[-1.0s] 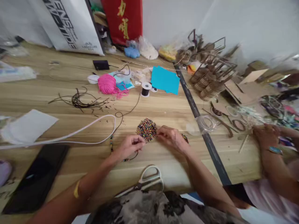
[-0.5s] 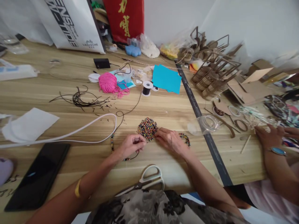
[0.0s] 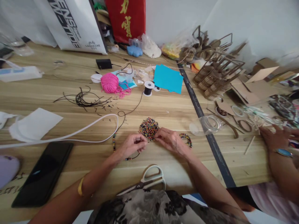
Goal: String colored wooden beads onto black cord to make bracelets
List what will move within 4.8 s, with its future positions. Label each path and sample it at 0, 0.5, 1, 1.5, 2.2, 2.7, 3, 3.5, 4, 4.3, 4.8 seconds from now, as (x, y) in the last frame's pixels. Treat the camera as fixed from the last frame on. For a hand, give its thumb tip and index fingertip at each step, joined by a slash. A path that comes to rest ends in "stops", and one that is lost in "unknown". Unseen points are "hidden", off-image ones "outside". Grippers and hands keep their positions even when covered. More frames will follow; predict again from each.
right hand: (157, 139)/(155, 140) (151, 146)/(151, 145) (151, 146)/(151, 145) (150, 148)/(150, 145) (150, 148)/(150, 147) (150, 149)/(151, 147) (150, 149)/(151, 147) (149, 150)/(150, 147) (150, 149)/(150, 149) (154, 150)/(153, 150) (153, 147)/(153, 149)

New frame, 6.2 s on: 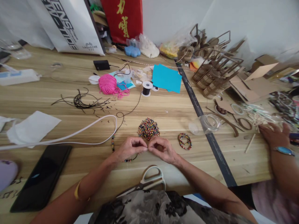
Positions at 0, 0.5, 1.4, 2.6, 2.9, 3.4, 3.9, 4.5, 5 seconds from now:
right hand: (149, 149)/(150, 151) (162, 133)/(162, 134) (162, 136)/(160, 136) (152, 146)/(152, 146) (147, 150)/(148, 149) stops

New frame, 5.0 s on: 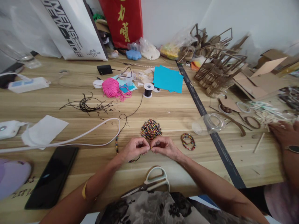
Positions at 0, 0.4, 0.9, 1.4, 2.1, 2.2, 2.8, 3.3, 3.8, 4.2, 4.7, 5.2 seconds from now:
left hand: (151, 149)/(148, 150) (150, 150)/(148, 149) (151, 149)/(148, 148) (151, 151)/(149, 148) (150, 148)/(147, 149) (151, 149)/(147, 149) (152, 152)/(147, 150) (147, 142)/(150, 145) (150, 150)/(149, 150) stops

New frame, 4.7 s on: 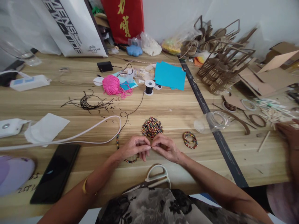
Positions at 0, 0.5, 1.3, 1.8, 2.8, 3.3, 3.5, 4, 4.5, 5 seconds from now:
right hand: (154, 149)/(152, 149) (153, 149)/(151, 149) (153, 149)/(152, 149) (153, 149)/(152, 149) (152, 149)/(152, 149) (160, 140)/(158, 139) (166, 132)/(166, 131) (162, 136)/(161, 137) (160, 139)/(156, 140) (160, 138)/(157, 138)

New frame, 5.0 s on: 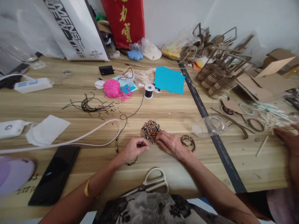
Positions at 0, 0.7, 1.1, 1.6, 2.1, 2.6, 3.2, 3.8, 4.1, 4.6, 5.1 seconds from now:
right hand: (158, 142)/(155, 141) (151, 149)/(150, 149) (151, 149)/(150, 150) (151, 150)/(151, 150) stops

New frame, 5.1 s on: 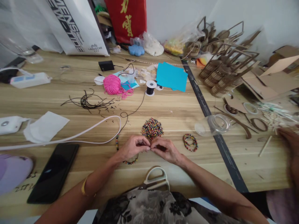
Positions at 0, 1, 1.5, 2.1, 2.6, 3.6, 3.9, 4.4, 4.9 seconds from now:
right hand: (152, 150)/(151, 151) (152, 149)/(151, 150) (153, 150)/(151, 150) (155, 149)/(153, 149) (158, 144)/(156, 142) (158, 140)/(156, 141) (157, 144)/(155, 144) (153, 149)/(152, 150) (155, 144)/(154, 144)

